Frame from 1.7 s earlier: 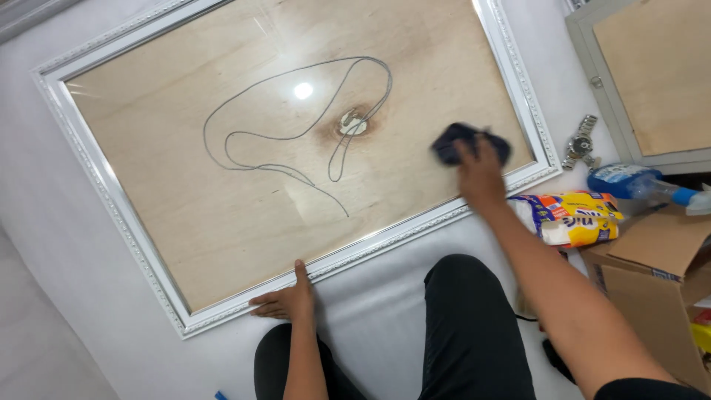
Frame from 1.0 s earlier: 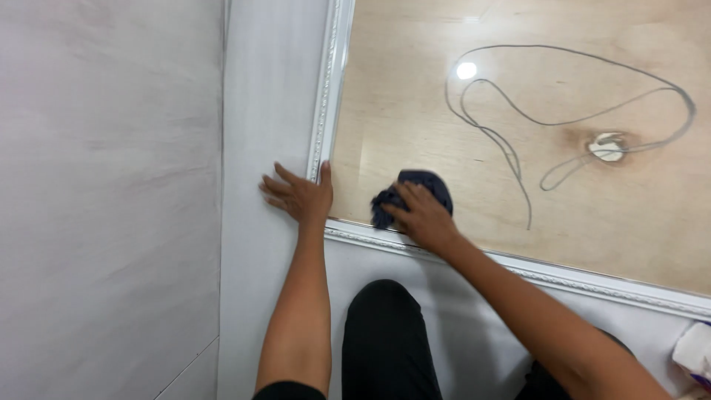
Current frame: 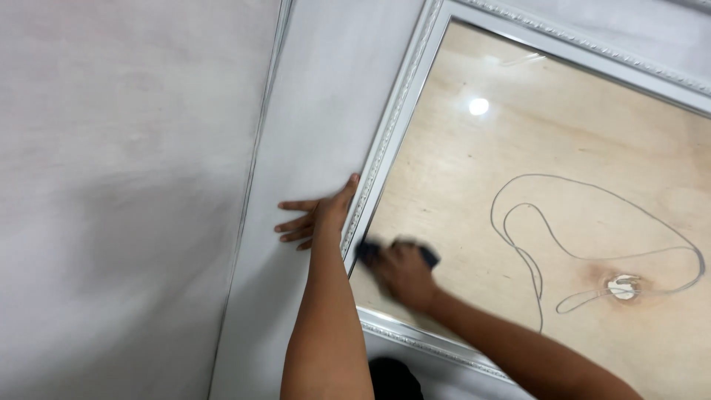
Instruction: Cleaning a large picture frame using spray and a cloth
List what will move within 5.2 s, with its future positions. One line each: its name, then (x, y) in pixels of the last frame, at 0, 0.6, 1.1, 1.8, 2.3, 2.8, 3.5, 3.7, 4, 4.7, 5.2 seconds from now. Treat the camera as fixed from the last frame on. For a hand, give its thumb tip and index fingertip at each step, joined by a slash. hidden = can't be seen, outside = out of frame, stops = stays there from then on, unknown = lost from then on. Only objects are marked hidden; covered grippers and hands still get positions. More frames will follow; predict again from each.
dark navy cloth: (402, 250) (431, 142) (447, 86) (679, 175) (686, 158) (683, 139) outside (625, 241) (577, 240) outside outside
left hand: (352, 174)/(278, 207) (351, 174)/(273, 208) (351, 180)/(277, 210) (344, 174)/(269, 207) (332, 167)/(291, 186) (359, 164)/(281, 199) (450, 225)/(415, 197) (595, 291)/(608, 260) (564, 262)/(568, 234) outside outside
right hand: (386, 268)/(377, 256) (404, 164)/(401, 148) (452, 100)/(445, 83) (649, 154)/(657, 149) (655, 180)/(655, 154) (630, 137)/(660, 117) outside (597, 265)/(605, 236) (704, 350)/outside outside outside

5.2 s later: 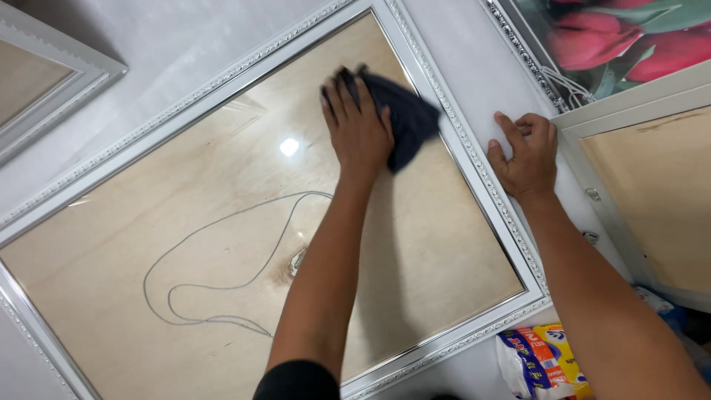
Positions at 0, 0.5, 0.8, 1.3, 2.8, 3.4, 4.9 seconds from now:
dark navy cloth: (394, 117) (456, 278) (395, 67) (420, 204) (336, 182) (394, 326) (339, 292)
left hand: (390, 114)/(362, 86) (433, 269)/(446, 234) (382, 82)/(362, 48) (409, 202)/(411, 169) (319, 176)/(303, 151) (383, 346)/(375, 316) (336, 330)/(336, 302)
right hand: (493, 142)/(497, 116) (494, 147)/(498, 118) (497, 147)/(499, 120) (499, 148)/(499, 120) (498, 148)/(495, 125) (369, 239)/(379, 179) (383, 250)/(387, 185)

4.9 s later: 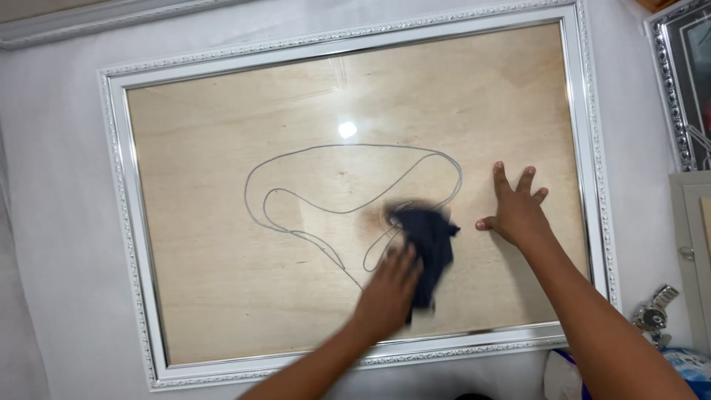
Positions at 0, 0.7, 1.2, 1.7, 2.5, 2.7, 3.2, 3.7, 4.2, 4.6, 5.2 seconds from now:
dark navy cloth: (424, 250) (387, 153) (386, 154) (387, 298) (373, 304) (355, 249) (342, 281) (279, 114) (322, 317) (244, 124) (200, 134)
left hand: (408, 285)/(419, 258) (384, 190)/(369, 156) (358, 137)/(351, 113) (386, 329)/(385, 312) (362, 333)/(351, 307) (330, 236)/(319, 215) (333, 291)/(329, 266) (261, 115)/(256, 95) (296, 305)/(304, 284) (221, 144)/(214, 119) (198, 160)/(194, 139)
right hand: (476, 225)/(500, 167) (477, 227)/(498, 166) (479, 226)/(501, 164) (482, 221)/(506, 161) (484, 221)/(508, 160) (484, 220)/(507, 162) (488, 220)/(513, 160) (489, 220)/(512, 161) (495, 219)/(519, 160) stops

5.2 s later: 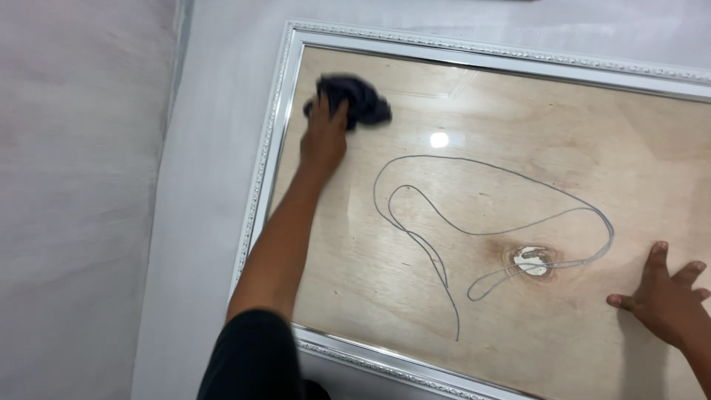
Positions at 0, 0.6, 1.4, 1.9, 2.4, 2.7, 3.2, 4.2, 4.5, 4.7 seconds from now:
dark navy cloth: (349, 100) (323, 245) (622, 333) (351, 298) (552, 324) (512, 313) (649, 346) stops
paintbrush with orange-tipped handle: hidden hidden outside outside outside outside outside outside (386, 391) (343, 368)
left hand: (339, 124)/(343, 103) (306, 285)/(310, 260) (267, 303)/(224, 293) (249, 322)/(215, 334) (266, 328)/(258, 339) (310, 321)/(298, 337) (398, 353)/(332, 361) (264, 311)/(233, 324) (237, 342)/(212, 343) (224, 340)/(202, 341)
right hand: (610, 293)/(665, 243) (615, 304)/(670, 254) (594, 394)/(610, 366) (333, 331)/(332, 304) (517, 362)/(532, 341) (552, 381)/(562, 357) outside outside outside outside/(314, 397)

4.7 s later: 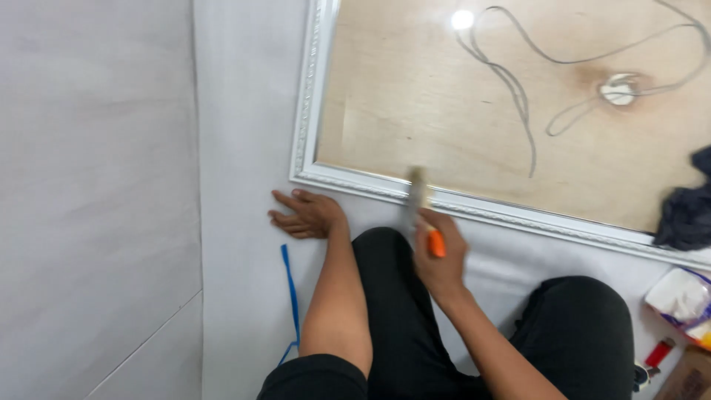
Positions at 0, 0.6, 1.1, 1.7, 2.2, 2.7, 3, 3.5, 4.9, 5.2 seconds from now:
paintbrush with orange-tipped handle: (422, 208) outside (323, 96) (328, 92) outside outside outside outside outside outside
left hand: (295, 192)/(273, 195) (290, 189)/(269, 195) (293, 187)/(269, 193) (270, 59)/(234, 67) outside/(243, 15) outside/(244, 24) outside/(242, 19) outside/(243, 24) outside/(241, 20) outside/(239, 19)
right hand: (421, 227)/(417, 212) (287, 38)/(281, 28) (305, 94)/(299, 83) (317, 71)/(310, 65) outside outside outside outside outside outside

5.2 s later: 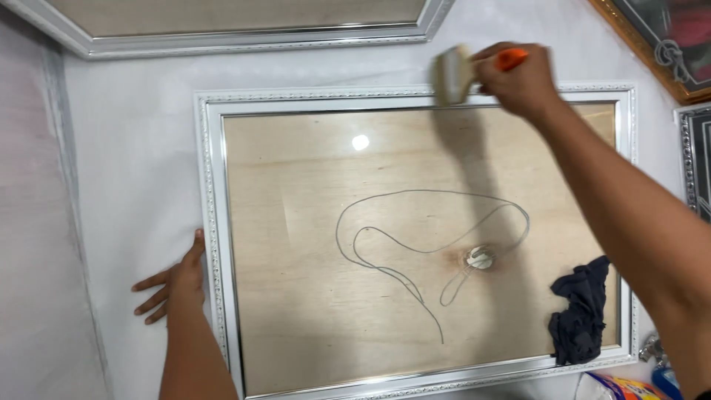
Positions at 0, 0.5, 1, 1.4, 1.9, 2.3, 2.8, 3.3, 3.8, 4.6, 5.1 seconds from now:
paintbrush with orange-tipped handle: (469, 73) (463, 100) (461, 111) (545, 233) (570, 305) (502, 195) (420, 58) (499, 60) (619, 50) (649, 97) (655, 130)
left hand: (196, 229)/(134, 288) (195, 227)/(133, 287) (199, 226)/(136, 287) (181, 226)/(117, 282) (567, 318)/(571, 281) (508, 194)/(510, 159) (435, 72)/(415, 37) (500, 79)/(500, 53) (608, 64)/(639, 20) (655, 100)/(648, 85) (654, 128)/(639, 130)
right hand: (482, 71)/(477, 66) (482, 88)/(478, 92) (485, 108)/(478, 112) (558, 262)/(554, 241) (595, 330)/(584, 309) (652, 216)/(668, 205) (628, 186)/(675, 230) (627, 197)/(669, 237) (622, 198)/(665, 238) stops

